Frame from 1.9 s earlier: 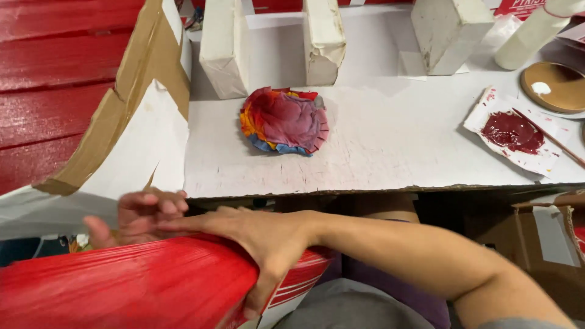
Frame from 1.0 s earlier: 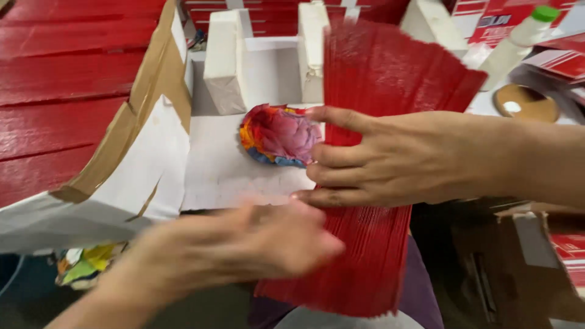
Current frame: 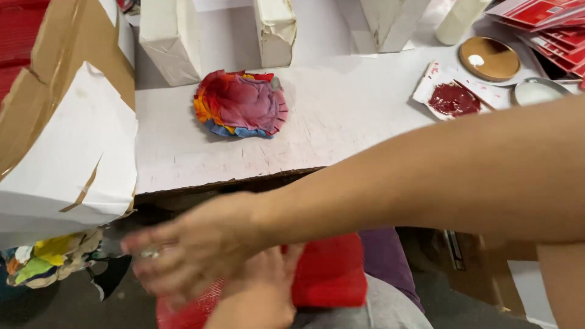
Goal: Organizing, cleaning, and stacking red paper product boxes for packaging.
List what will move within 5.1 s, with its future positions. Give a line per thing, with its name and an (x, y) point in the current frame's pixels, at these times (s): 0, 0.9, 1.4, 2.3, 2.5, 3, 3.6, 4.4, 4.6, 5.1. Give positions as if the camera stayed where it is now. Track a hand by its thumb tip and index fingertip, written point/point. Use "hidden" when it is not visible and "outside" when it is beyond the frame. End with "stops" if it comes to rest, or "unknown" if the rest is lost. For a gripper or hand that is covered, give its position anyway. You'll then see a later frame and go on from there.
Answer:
stack of flattened red paper boxes: (297, 274) (223, 241) (203, 218) (222, 248) (227, 240) (230, 244) (251, 246) (257, 247) (264, 252) (264, 265)
multicolored cloth rag: (240, 104) (240, 104) (240, 104) (270, 199) (284, 180) (268, 195) (291, 190) (280, 187) (253, 189) (246, 195)
right hand: (237, 261)/(193, 290) (275, 223)/(269, 195) (245, 88)/(244, 76) (248, 188)/(239, 189) (254, 189)/(243, 187) (269, 181)/(252, 177) (270, 183)/(262, 180) (260, 186)/(250, 181) (253, 184)/(235, 174) (235, 199)/(218, 187)

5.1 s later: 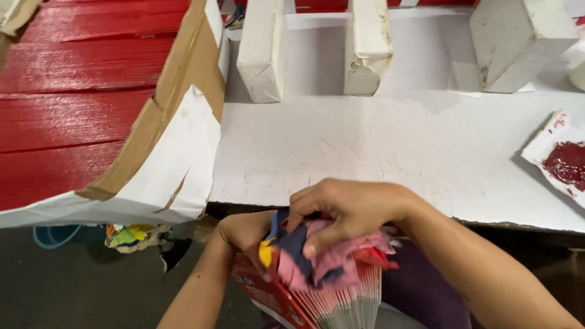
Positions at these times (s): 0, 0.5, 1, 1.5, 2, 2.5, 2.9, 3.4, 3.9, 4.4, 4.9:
stack of flattened red paper boxes: (315, 302) (326, 286) (315, 303) (320, 298) (334, 319) (317, 282) (326, 291) (326, 289) (313, 294) (289, 293) (268, 292)
multicolored cloth rag: (322, 251) (315, 243) (316, 253) (301, 240) (295, 274) (340, 181) (316, 236) (328, 230) (349, 239) (344, 236) (333, 237)
left hand: (306, 228)/(318, 215) (280, 255)/(310, 229) (284, 267)/(316, 237) (275, 277)/(312, 241) (277, 273)/(311, 234) (264, 290)/(319, 222) (270, 277)/(318, 222) (293, 251)/(315, 227) (259, 298)/(314, 226) (246, 306)/(287, 235) (217, 312)/(259, 233)
right hand: (311, 255)/(294, 232) (289, 243)/(284, 233) (287, 257)/(277, 242) (285, 240)/(273, 224) (281, 277)/(271, 251) (327, 170)/(316, 174) (304, 230)/(307, 221) (328, 219)/(327, 218) (352, 225)/(335, 214) (332, 234)/(319, 222) (285, 217)/(274, 224)

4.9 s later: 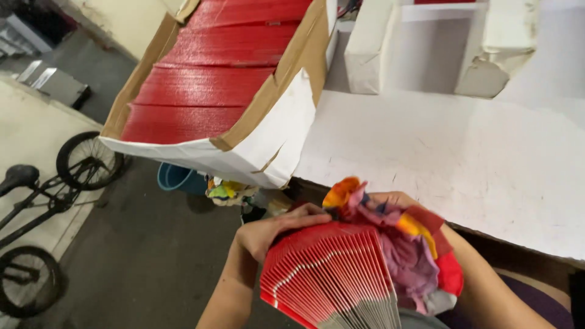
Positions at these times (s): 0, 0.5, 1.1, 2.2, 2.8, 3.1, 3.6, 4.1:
stack of flattened red paper boxes: (327, 276) (322, 271) (332, 293) (353, 260) (360, 276) (356, 281) (401, 279) outside
multicolored cloth rag: (402, 242) (411, 224) (343, 243) (417, 176) stops
left hand: (280, 280)/(327, 221) (280, 277)/(326, 216) (284, 271)/(324, 218) (362, 316)/(381, 228) (356, 296)/(336, 218) (304, 221)/(312, 226) (321, 215)/(354, 199) (534, 65)/(546, 79)
right hand: (358, 209)/(345, 214) (419, 184)/(380, 175) (325, 249)/(309, 226) outside/(343, 216) outside/(365, 233) (390, 325)/(372, 233) outside/(440, 235) outside

